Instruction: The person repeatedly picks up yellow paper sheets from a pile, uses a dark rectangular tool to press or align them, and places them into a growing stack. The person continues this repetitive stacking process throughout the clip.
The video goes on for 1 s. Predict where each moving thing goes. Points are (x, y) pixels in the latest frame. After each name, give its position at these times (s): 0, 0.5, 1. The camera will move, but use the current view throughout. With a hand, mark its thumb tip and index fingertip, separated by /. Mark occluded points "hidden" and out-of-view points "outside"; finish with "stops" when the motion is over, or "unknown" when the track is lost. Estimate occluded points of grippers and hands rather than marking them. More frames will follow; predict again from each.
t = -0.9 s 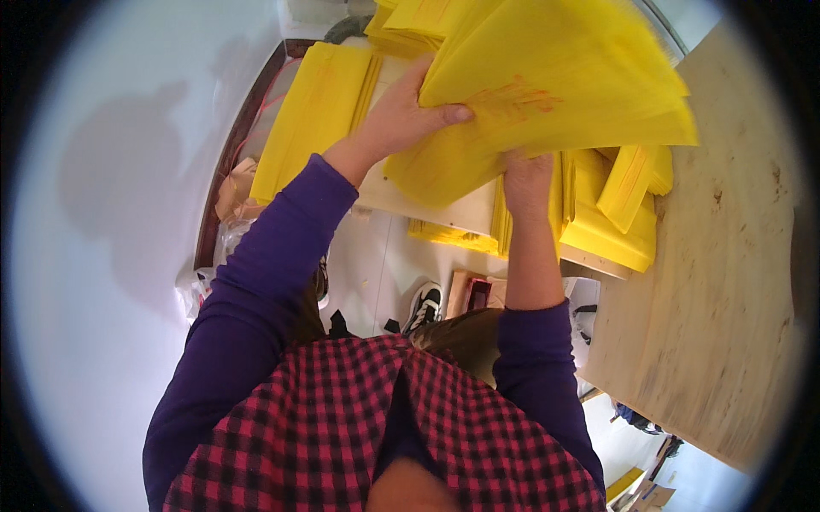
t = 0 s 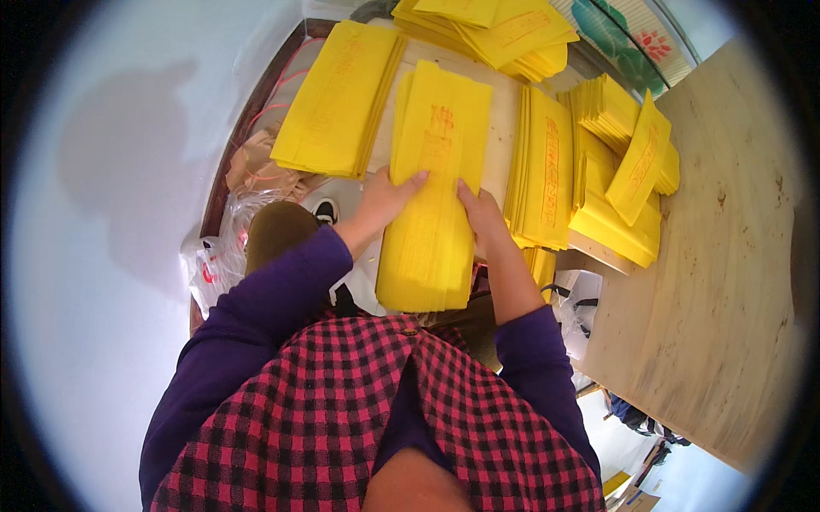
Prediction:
stack of yellow paper sheets with red print: (433, 186) (443, 153) (452, 127)
left hand: (426, 173)/(422, 173) (443, 124)/(436, 140) (430, 117)/(423, 112)
right hand: (459, 179)/(451, 184) (473, 136)/(461, 154) (499, 131)/(485, 134)

